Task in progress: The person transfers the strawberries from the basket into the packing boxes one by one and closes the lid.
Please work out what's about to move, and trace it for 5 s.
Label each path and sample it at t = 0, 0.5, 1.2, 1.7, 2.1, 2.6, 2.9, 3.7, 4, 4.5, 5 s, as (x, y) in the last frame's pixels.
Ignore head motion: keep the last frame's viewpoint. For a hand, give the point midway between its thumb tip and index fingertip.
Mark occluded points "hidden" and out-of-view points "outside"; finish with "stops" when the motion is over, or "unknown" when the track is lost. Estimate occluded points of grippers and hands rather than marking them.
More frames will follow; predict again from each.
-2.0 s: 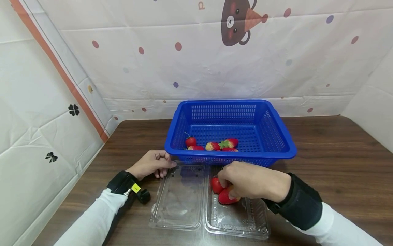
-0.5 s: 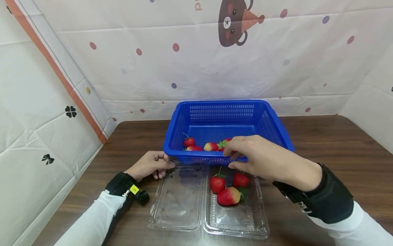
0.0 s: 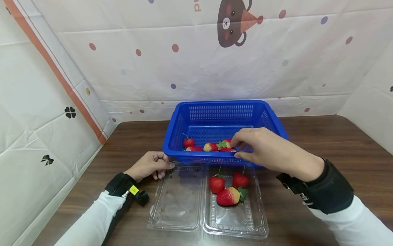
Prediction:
right hand: (236, 155) (239, 150) (240, 148) (238, 147) (237, 147) (233, 147) (230, 148) (228, 150) (229, 151) (225, 150) (223, 150)

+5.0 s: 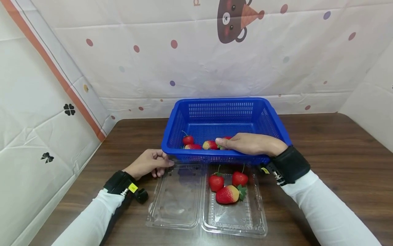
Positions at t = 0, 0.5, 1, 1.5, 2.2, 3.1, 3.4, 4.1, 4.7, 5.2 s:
large red and yellow strawberry with green leaves: hidden hidden hidden hidden (227, 144) (229, 138) (230, 137) (232, 138) (230, 146) (225, 166)
right hand: (222, 149) (221, 147) (220, 147) (225, 151) (226, 146) (228, 139) (229, 139) (232, 140) (229, 149) (223, 171)

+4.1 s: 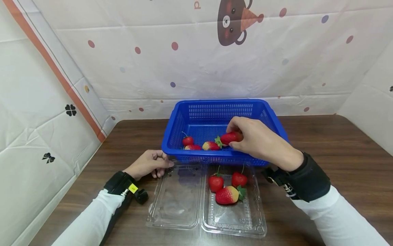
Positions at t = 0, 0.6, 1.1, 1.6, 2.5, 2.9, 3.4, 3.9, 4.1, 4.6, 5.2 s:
large red and yellow strawberry with green leaves: (232, 139) (230, 147) (225, 166) (221, 182) (216, 199) (215, 202) (215, 202) (215, 202) (217, 204) stops
right hand: (231, 141) (229, 149) (223, 172) (220, 188) (217, 208) (217, 209) (217, 209) (215, 208) (215, 208) (215, 204) (212, 193)

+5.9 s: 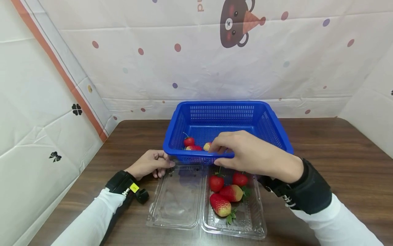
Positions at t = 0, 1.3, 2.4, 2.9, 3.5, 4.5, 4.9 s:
right hand: (213, 161) (216, 143) (210, 150) (207, 151) (209, 151) (212, 149) (214, 147)

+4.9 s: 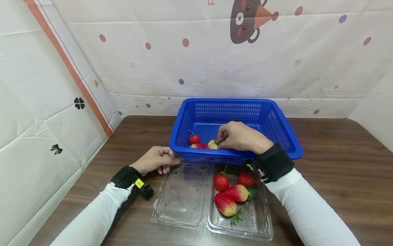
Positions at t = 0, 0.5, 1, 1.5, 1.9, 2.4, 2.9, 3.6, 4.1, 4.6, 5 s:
round red fruit with a thin stem: hidden hidden (227, 136) (227, 137) (228, 137) (230, 138) (233, 138) (234, 139) (234, 144) (234, 150) (234, 154)
right hand: (220, 145) (222, 145) (222, 144) (222, 144) (223, 143) (225, 142) (228, 144) (228, 147) (228, 152) (228, 158) (228, 163)

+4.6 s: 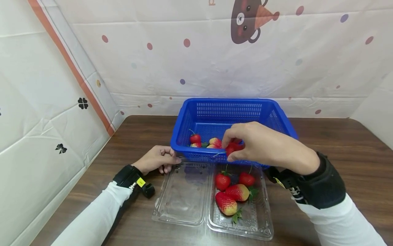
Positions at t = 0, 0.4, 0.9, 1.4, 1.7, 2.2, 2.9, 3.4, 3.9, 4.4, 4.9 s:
round red fruit with a thin stem: (234, 150) (234, 153) (234, 158) (232, 163) (231, 169) (239, 185) (240, 199) (238, 204) (237, 208) (237, 209) (240, 216)
right hand: (228, 157) (228, 162) (228, 167) (226, 173) (226, 181) (234, 197) (237, 216) (237, 221) (235, 225) stops

